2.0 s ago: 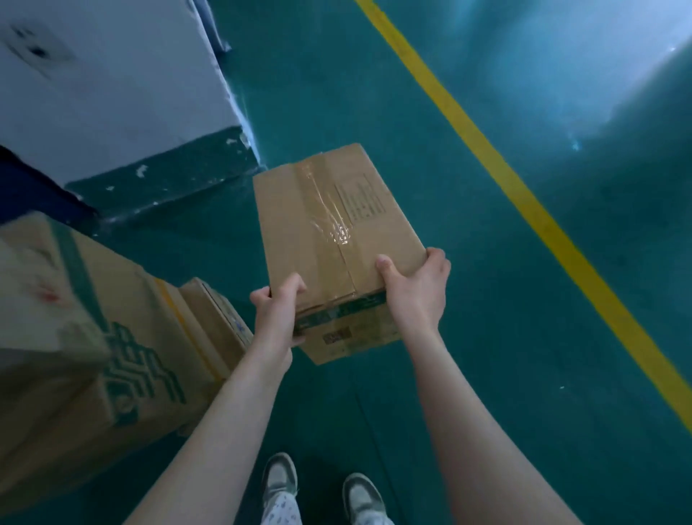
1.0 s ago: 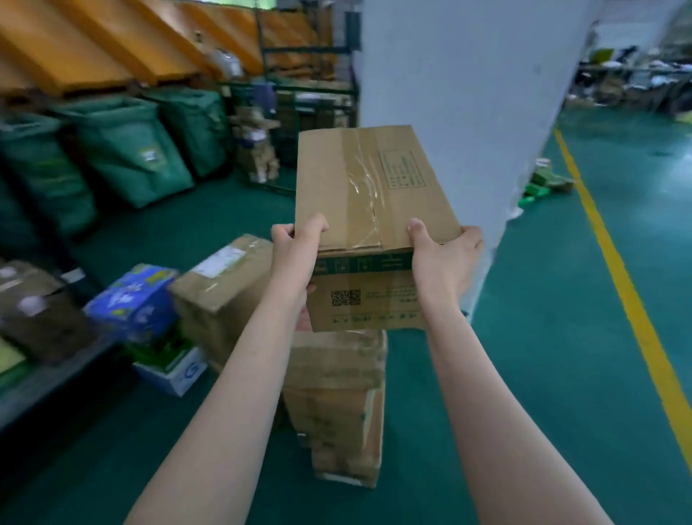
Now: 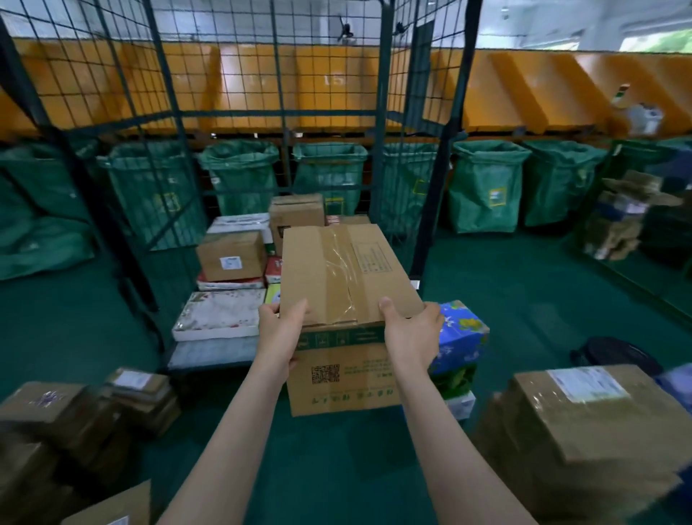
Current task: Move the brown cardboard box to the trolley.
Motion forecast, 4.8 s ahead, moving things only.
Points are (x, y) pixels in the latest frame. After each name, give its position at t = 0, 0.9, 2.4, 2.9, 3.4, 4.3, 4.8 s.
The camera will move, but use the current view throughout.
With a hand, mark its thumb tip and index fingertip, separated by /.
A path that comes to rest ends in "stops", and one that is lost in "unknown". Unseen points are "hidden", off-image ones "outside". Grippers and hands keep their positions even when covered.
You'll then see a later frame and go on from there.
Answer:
brown cardboard box with green stripe and QR code: (344, 312) (312, 248) (305, 242) (301, 254) (297, 252) stops
left hand: (306, 302)/(290, 304) (296, 222)/(279, 231) (286, 214)/(280, 219) (278, 221)/(277, 223) (278, 235)/(271, 229) (278, 236)/(272, 231) (281, 217)/(283, 218)
right hand: (388, 295)/(418, 305) (335, 215)/(355, 217) (308, 218)/(320, 224) unknown

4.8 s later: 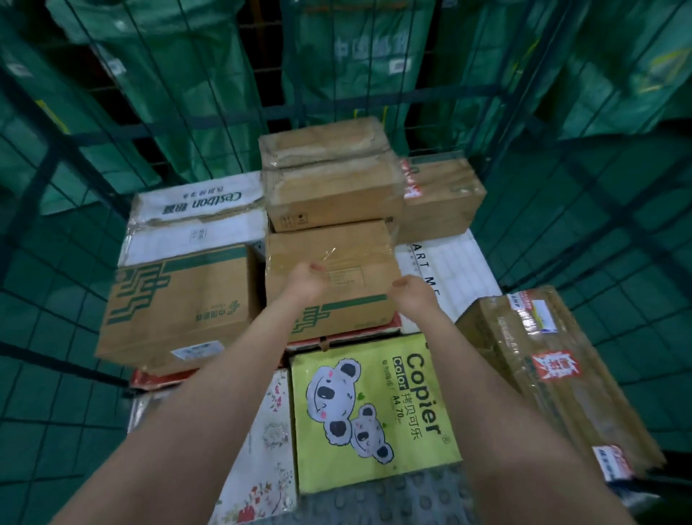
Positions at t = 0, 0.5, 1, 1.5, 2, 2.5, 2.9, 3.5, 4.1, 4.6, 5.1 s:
left hand: (324, 276)/(324, 268) (459, 338)/(475, 338) outside unknown
right hand: (393, 291)/(395, 280) (536, 370)/(528, 369) outside unknown

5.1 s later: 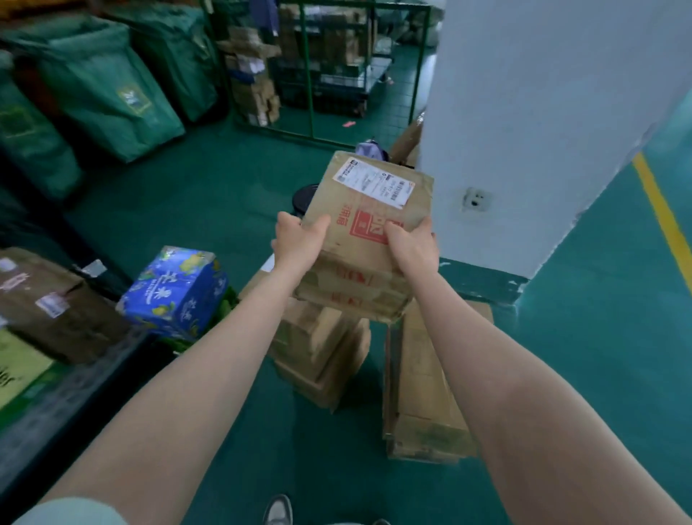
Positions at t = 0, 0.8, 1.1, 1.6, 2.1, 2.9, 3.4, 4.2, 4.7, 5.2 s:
cardboard box with red logo and white label: (365, 233) (301, 243) (305, 244) (305, 244) (305, 244) (305, 244) (305, 244) (305, 244) hidden hidden
brown taped cardboard box with green pattern: (438, 379) (438, 379) (438, 379) (438, 379) (441, 358) (487, 231) (403, 69) outside outside outside
left hand: (323, 216)/(303, 225) (288, 240)/(271, 228) (357, 266)/(358, 254) (417, 340)/(407, 331) (430, 387)/(399, 381) (471, 238)/(444, 233) (361, 83)/(330, 90) outside outside outside
right hand: (386, 223)/(418, 217) (328, 240)/(348, 220) (381, 254)/(397, 237) (458, 338)/(468, 329) (475, 393)/(498, 408) (540, 255)/(570, 265) (468, 94)/(506, 99) outside outside outside

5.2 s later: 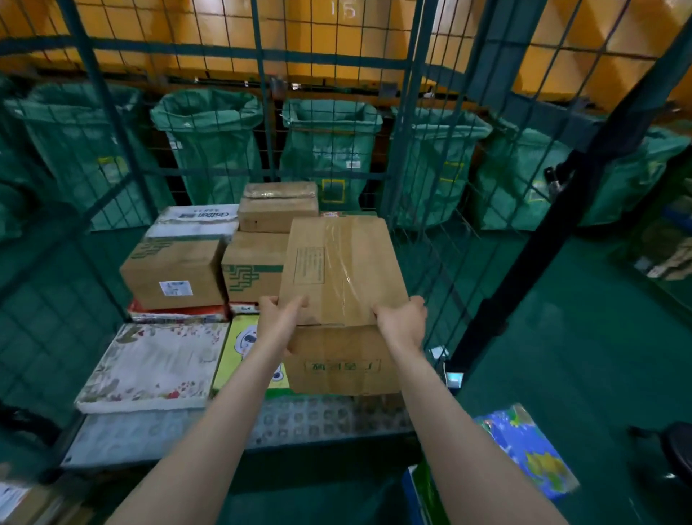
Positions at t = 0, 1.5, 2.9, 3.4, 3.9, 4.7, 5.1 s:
brown taped cardboard box with green pattern: (344, 301) (347, 229) (344, 258) (354, 253) (366, 264) (362, 259) (362, 256)
left hand: (305, 295)/(281, 295) (332, 227)/(319, 229) (334, 264)/(316, 264) (342, 260)/(330, 260) (349, 263)/(338, 257) (346, 264)/(332, 255) (336, 253)/(324, 241)
right hand: (377, 302)/(410, 299) (365, 233)/(376, 235) (352, 266)/(366, 268) (356, 271)/(374, 267) (363, 281)/(380, 288) (341, 269)/(343, 274) (343, 263)/(344, 274)

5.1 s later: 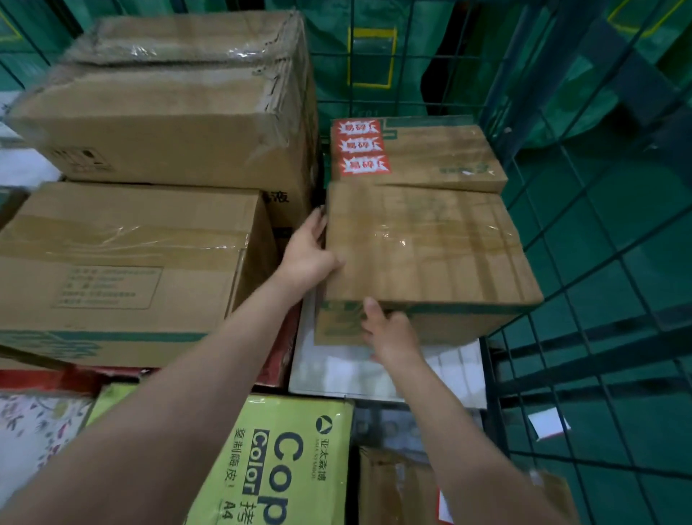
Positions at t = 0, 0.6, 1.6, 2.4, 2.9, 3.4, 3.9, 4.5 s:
brown taped cardboard box with green pattern: (424, 260) (422, 257) (409, 254) stops
long cardboard box with red fragile stickers: (443, 493) (443, 493) outside outside outside outside stops
left hand: (345, 260)/(316, 213) (332, 263)/(322, 255) outside/(390, 512) (421, 454)/(389, 433) (371, 470)/(335, 401) unknown
right hand: (365, 295)/(366, 321) (380, 318)/(385, 319) (453, 519)/(518, 472) (492, 463)/(544, 416) (513, 499)/(543, 462) unknown

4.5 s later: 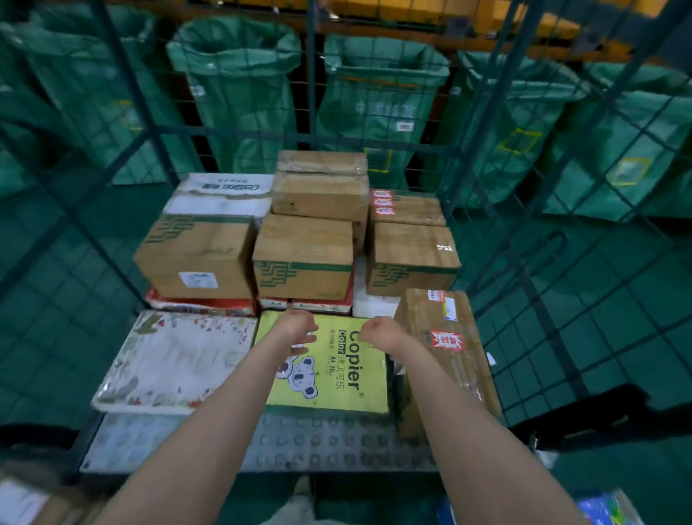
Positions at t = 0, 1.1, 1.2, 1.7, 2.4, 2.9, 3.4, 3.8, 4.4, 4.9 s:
small narrow cardboard box with white label: (24, 503) (24, 503) (24, 503) (24, 503) (22, 509) outside outside outside stops
left hand: (311, 320)/(317, 322) outside outside outside (35, 523)/outside outside outside outside outside outside
right hand: (360, 336)/(369, 335) outside outside outside (48, 519)/(61, 489) outside outside (87, 518)/(96, 510) (55, 520)/(76, 509) (56, 524)/(74, 498)

